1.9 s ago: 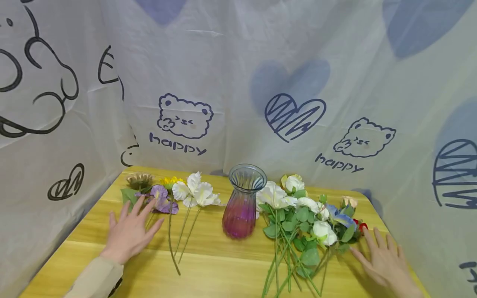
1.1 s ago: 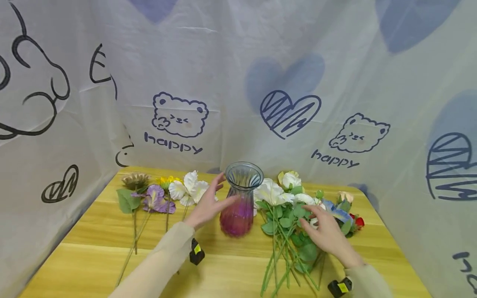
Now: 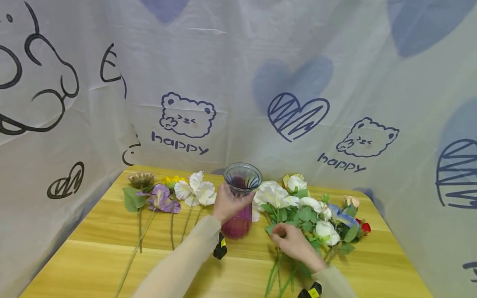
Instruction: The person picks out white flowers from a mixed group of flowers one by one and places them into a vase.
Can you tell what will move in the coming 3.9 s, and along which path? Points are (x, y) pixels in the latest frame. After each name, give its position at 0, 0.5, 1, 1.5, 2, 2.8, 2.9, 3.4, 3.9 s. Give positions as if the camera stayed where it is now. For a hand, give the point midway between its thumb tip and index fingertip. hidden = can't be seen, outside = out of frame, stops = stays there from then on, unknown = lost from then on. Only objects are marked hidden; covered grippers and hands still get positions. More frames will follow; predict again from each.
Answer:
white iris flower: (274, 198) (282, 196) (280, 200) (287, 197) (293, 194) (335, 134) (342, 128) (301, 127) (263, 149)
right hand: (267, 229) (275, 218) (264, 220) (265, 212) (276, 204) (308, 143) (312, 136) (279, 140) (252, 161)

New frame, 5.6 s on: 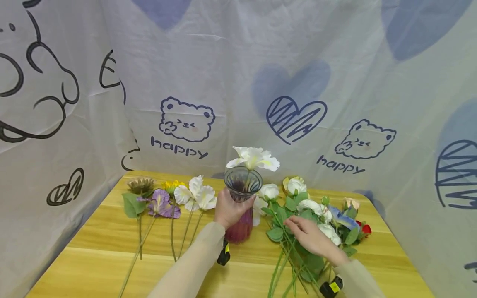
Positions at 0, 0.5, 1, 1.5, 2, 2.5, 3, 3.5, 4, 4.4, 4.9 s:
white rose with leafy stem: (269, 193) (269, 193) (269, 193) (273, 192) (276, 191) (276, 191) (276, 187) (286, 174) (293, 160) (306, 146) (323, 130)
right hand: (281, 218) (278, 236) (277, 238) (278, 232) (285, 222) (281, 230) (282, 228) (284, 222) (289, 212) (293, 203) (297, 188)

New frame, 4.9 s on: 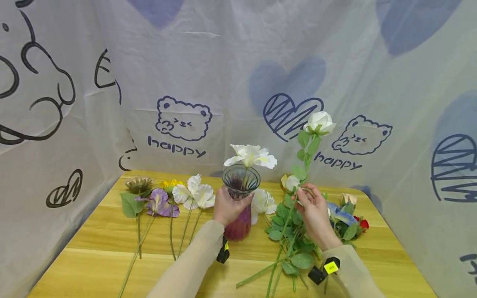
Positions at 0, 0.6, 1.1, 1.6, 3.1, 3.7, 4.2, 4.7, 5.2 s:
white rose with leafy stem: (319, 127) (355, 86) (402, 81) (342, 85) (297, 136) (315, 152) (299, 134) (276, 145) (278, 147)
right hand: (294, 185) (300, 159) (301, 143) (271, 156) (253, 177) (261, 171) (257, 168) (255, 173) (268, 185)

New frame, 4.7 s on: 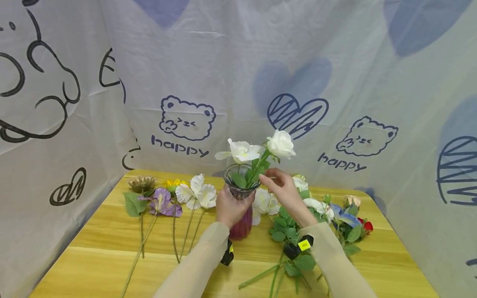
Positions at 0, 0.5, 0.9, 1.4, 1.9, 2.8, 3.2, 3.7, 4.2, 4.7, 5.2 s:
large white rose with leafy stem: hidden hidden hidden (330, 242) (330, 242) (328, 243) (329, 241) (337, 237) (344, 213) (338, 179) (344, 140)
right hand: (259, 173) (271, 186) (282, 197) (282, 227) (262, 264) (261, 252) (272, 238) (282, 236) (285, 237) (289, 225) (304, 209)

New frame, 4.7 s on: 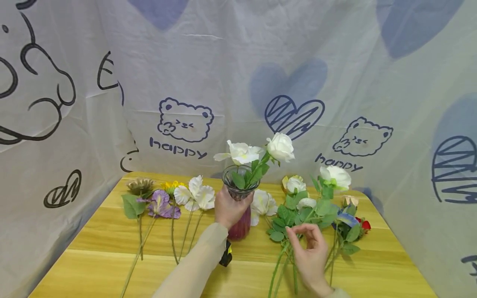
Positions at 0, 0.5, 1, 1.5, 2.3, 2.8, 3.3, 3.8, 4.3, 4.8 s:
large white rose with leafy stem: (335, 179) (340, 140) (343, 128) (326, 124) (372, 116) (361, 116) (311, 124) (286, 165) (268, 176) (268, 174)
right hand: (287, 225) (303, 209) (308, 197) (304, 186) (292, 157) (280, 153) (263, 168) (269, 182) (271, 192) (276, 207)

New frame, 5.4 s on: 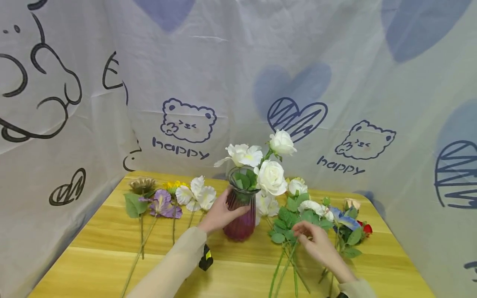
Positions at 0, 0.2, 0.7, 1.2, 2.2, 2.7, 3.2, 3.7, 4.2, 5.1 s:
white ranunculus spray with buds: (315, 211) (315, 211) (315, 211) (315, 211) (314, 211) (315, 208) (314, 207) (314, 207) (316, 200) (336, 173)
right hand: (290, 228) (294, 232) (294, 237) (292, 240) (285, 243) (290, 239) (293, 237) (291, 236) (290, 234) (296, 219)

